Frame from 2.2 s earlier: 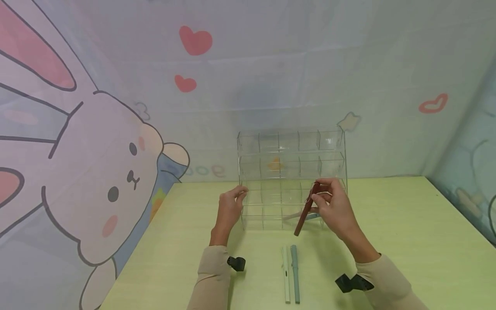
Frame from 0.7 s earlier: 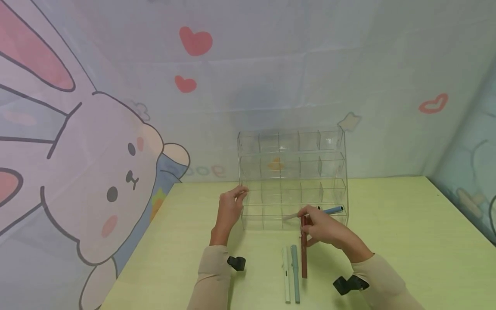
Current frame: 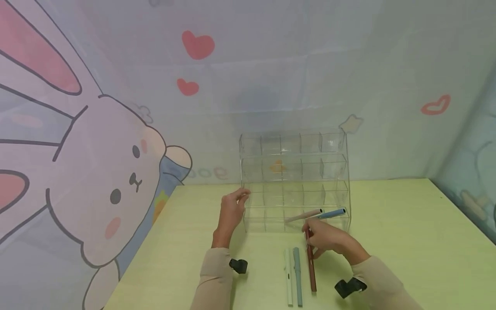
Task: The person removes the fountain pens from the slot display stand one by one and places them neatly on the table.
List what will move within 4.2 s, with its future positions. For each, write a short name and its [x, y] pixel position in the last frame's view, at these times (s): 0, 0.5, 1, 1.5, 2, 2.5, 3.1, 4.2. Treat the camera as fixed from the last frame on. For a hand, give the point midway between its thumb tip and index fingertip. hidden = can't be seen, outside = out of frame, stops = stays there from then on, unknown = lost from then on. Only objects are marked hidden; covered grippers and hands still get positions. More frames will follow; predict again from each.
dark red fountain pen: [311, 260] [310, 269] [309, 275] stops
right hand: [300, 232] [299, 242] [299, 249] [299, 248] [298, 249] [298, 249] [298, 249] [301, 229]

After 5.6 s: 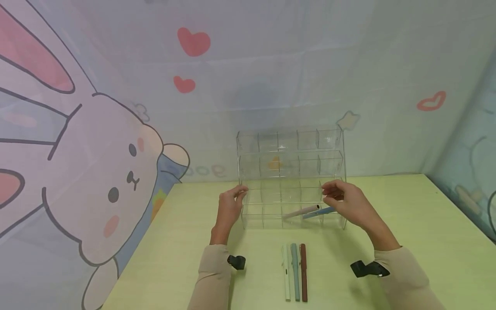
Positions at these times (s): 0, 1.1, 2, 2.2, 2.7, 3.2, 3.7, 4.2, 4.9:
blue fountain pen: [323, 212] [323, 212] [322, 211] [323, 211] [326, 202] [329, 195] [331, 191] [334, 191] [338, 191]
right hand: [316, 192] [323, 197] [321, 203] [321, 203] [324, 189] [328, 181] [329, 176] [331, 173] [335, 172]

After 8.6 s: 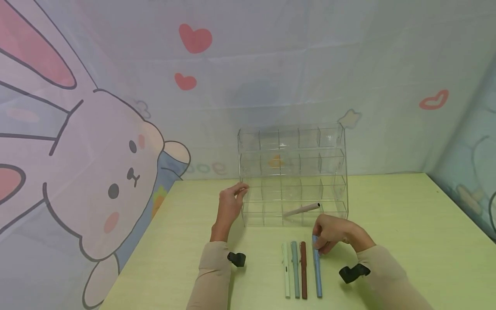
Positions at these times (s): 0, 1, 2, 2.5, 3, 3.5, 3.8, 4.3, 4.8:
right hand: [308, 240] [305, 244] [303, 245] [303, 244] [303, 243] [304, 236] [308, 234] [314, 223] [314, 208]

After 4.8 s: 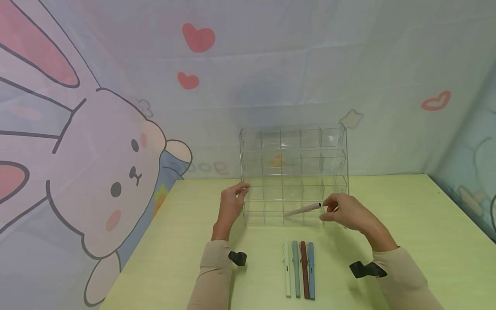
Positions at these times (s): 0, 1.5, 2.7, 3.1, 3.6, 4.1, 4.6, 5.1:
pale pink fountain pen: [302, 210] [302, 210] [304, 209] [305, 207] [306, 205] [310, 202] [317, 191] [324, 190]
right hand: [315, 208] [306, 197] [305, 200] [305, 198] [307, 193] [310, 188] [316, 180] [322, 175]

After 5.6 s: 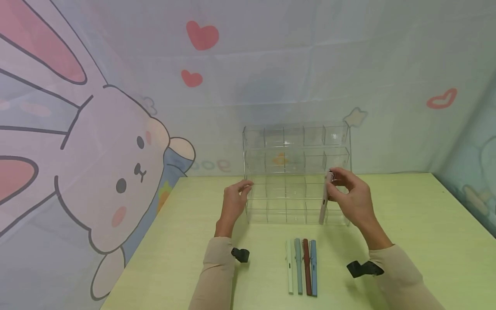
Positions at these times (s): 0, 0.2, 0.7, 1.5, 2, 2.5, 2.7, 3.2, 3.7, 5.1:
pale pink fountain pen: [325, 198] [325, 203] [325, 219] [321, 244] [314, 249] [320, 253] [322, 256] [325, 262] [325, 266] [322, 268]
right hand: [321, 176] [321, 179] [315, 191] [311, 214] [307, 220] [310, 223] [312, 228] [314, 232] [314, 236] [312, 242]

